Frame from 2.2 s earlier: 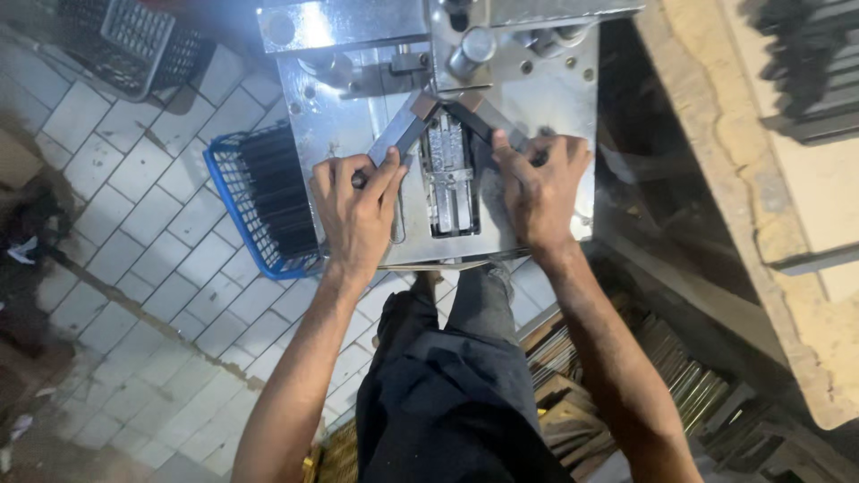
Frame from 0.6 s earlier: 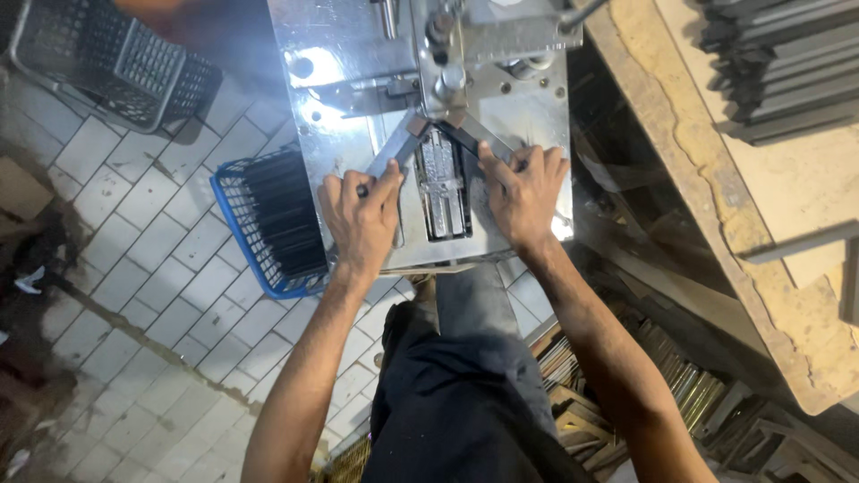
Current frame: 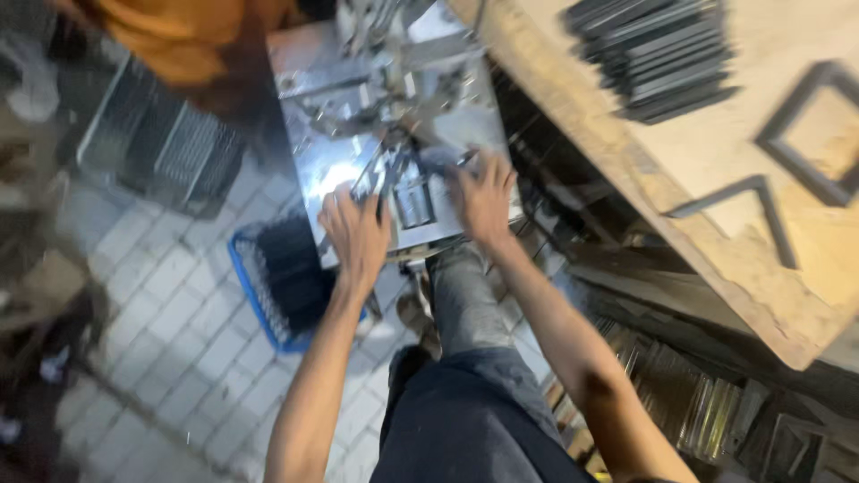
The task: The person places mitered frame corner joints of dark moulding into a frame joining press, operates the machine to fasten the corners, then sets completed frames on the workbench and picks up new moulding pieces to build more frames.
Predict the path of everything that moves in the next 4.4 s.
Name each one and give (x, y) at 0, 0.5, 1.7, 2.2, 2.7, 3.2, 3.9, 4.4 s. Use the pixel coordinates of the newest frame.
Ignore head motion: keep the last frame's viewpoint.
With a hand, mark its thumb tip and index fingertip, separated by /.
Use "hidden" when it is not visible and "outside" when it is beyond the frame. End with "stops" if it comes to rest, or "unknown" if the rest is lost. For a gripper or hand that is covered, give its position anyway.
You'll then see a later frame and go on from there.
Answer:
dark square picture frame: (409, 168) (420, 284) (381, 209) (419, 208) (416, 213) (416, 206) (412, 205) (429, 233)
L-shaped dark moulding corner: (752, 201) (752, 201) (473, 202) hidden hidden hidden hidden hidden
left hand: (386, 211)/(375, 190) (416, 282)/(408, 261) (371, 195)/(366, 175) (383, 193)/(370, 178) (381, 199)/(372, 183) (383, 189)/(371, 176) (383, 189)/(371, 179) (361, 185)/(342, 162)
right hand: (448, 187)/(453, 161) (572, 249)/(574, 218) (473, 199)/(470, 180) (446, 183)/(442, 163) (447, 186)/(439, 165) (443, 176)/(441, 159) (445, 175)/(440, 152) (388, 212)/(377, 204)

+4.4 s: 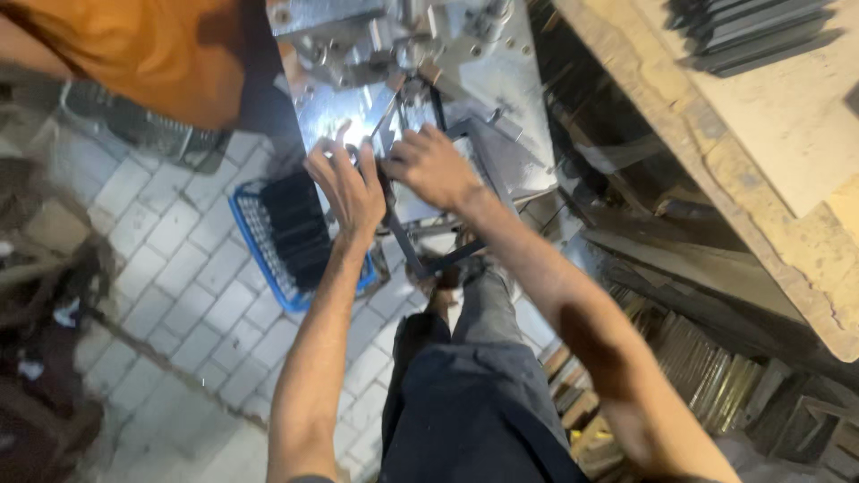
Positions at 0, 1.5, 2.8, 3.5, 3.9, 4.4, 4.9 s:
dark square picture frame: (446, 199) (434, 192) (432, 164) (507, 280) (511, 217) (614, 131) (646, 105)
left hand: (369, 140)/(347, 113) (392, 151)/(381, 133) (390, 128)/(376, 115) (456, 290)/(434, 265) (463, 226)/(438, 201) (602, 124)/(580, 97) (634, 95)/(611, 71)
right hand: (400, 172)/(387, 163) (468, 141)/(462, 134) (455, 122)/(458, 96) (576, 257)/(595, 232) (617, 321)/(613, 288) (748, 269)/(723, 232) (761, 234)/(775, 204)

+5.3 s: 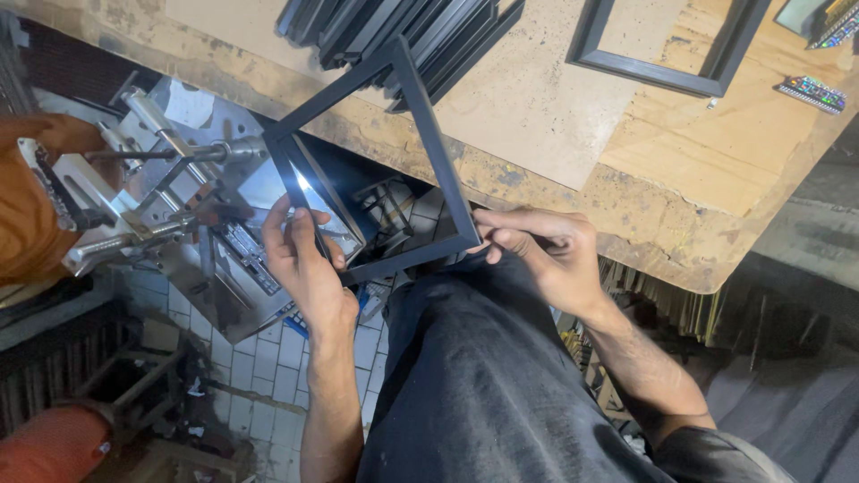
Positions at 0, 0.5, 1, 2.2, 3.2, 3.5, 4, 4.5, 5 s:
dark square picture frame: (376, 161) (380, 149) (600, 64) outside stops
dark mitered moulding strip: hidden hidden hidden (472, 79) (264, 278) (236, 261) (227, 239) (235, 242) (228, 241)
dark mitered moulding strip: hidden hidden hidden hidden (482, 19) (302, 237) (263, 202) (276, 205) (281, 201)
left hand: (298, 212)/(296, 193) (304, 200)/(302, 182) (528, 106)/(505, 72) (471, 82)/(464, 62) (272, 306)/(256, 297) (250, 274)/(238, 264) (240, 253)/(219, 246) stops
right hand: (497, 236)/(482, 215) (496, 231)/(480, 200) (694, 131)/(693, 111) (713, 104)/(708, 94) (510, 46)/(495, 32) (337, 240)/(323, 235) (293, 212)/(272, 208) (312, 213)/(284, 207) (313, 211)/(296, 206)

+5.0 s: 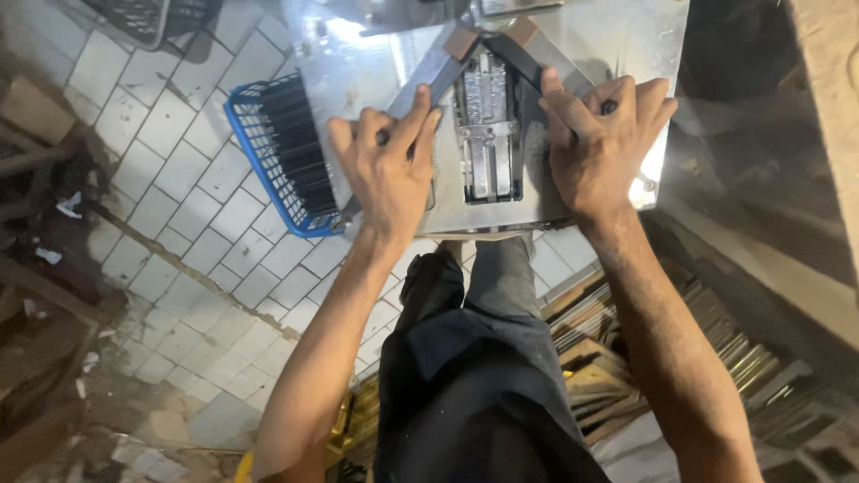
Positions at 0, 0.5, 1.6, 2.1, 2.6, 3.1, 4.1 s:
dark square picture frame: (483, 64) (481, 46) (514, 115) (543, 113) (543, 113) (489, 77) (477, 170)
dark mitered moulding strip: hidden hidden outside outside outside (845, 185) (533, 67)
dark mitered moulding strip: hidden hidden hidden outside (775, 125) (393, 205) (448, 87)
left hand: (436, 118)/(429, 90) (441, 89)/(435, 43) (565, 151)/(573, 130) outside (718, 158)/(730, 118) (380, 246)/(373, 220) (434, 134)/(437, 110)
right hand: (557, 107)/(548, 88) (558, 86)/(558, 67) outside outside outside (555, 96)/(552, 33) (561, 104)/(558, 82)

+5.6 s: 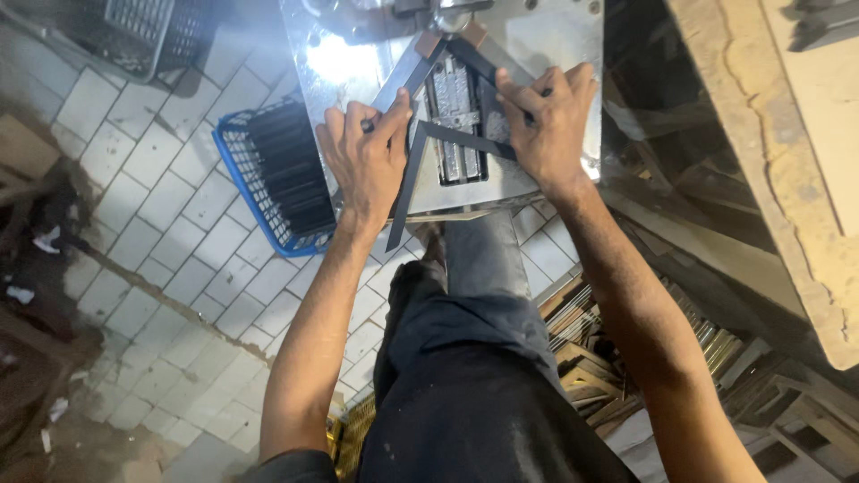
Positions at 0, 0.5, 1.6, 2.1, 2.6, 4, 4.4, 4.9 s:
dark square picture frame: (436, 150) (436, 150) (461, 132) (457, 138) (457, 139) (458, 130) (399, 225) (441, 212)
left hand: (406, 115)/(408, 95) (408, 117)/(409, 94) (412, 107)/(407, 88) (413, 118)/(401, 97) (419, 119)/(404, 102) (471, 218)/(487, 215) (359, 283)/(356, 263) (446, 118)/(443, 131)
right hand: (499, 96)/(496, 74) (502, 92)/(503, 84) (511, 100)/(509, 76) (512, 111)/(508, 89) (514, 111)/(511, 95) (512, 98)/(520, 65) (523, 116)/(526, 89) (522, 153)/(516, 98)

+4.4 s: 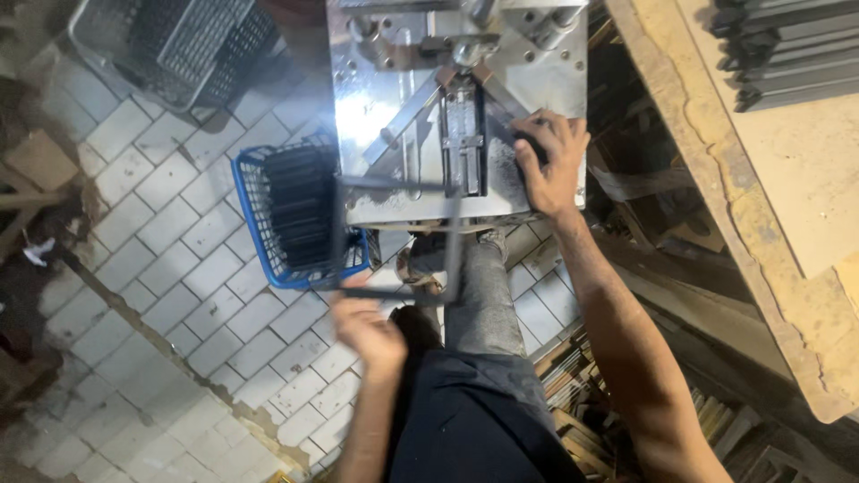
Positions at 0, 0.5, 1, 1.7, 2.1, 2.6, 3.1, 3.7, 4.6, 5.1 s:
dark square picture frame: (396, 241) (437, 222) (466, 172) (462, 165) (462, 165) (466, 169) (466, 169) (499, 197) outside outside
dark mitered moulding strip: hidden hidden hidden hidden hidden hidden hidden (833, 105) (767, 135) (785, 150)
left hand: (351, 295)/(350, 276) (448, 143)/(445, 157) (415, 162)/(416, 141) (426, 145)/(418, 128) (427, 147)/(418, 130) (430, 150)/(420, 130) (421, 148)/(401, 122) (456, 259)/(462, 260) (686, 161)/(716, 135) (709, 166)/(733, 144)
right hand: (513, 145)/(516, 126) (511, 173)/(508, 132) (512, 160)/(512, 141) (515, 156)/(512, 137) (514, 155)/(510, 138) (517, 160)/(511, 149) (502, 143)/(505, 119) (518, 308)/(504, 282) outside (747, 198)/(778, 160)

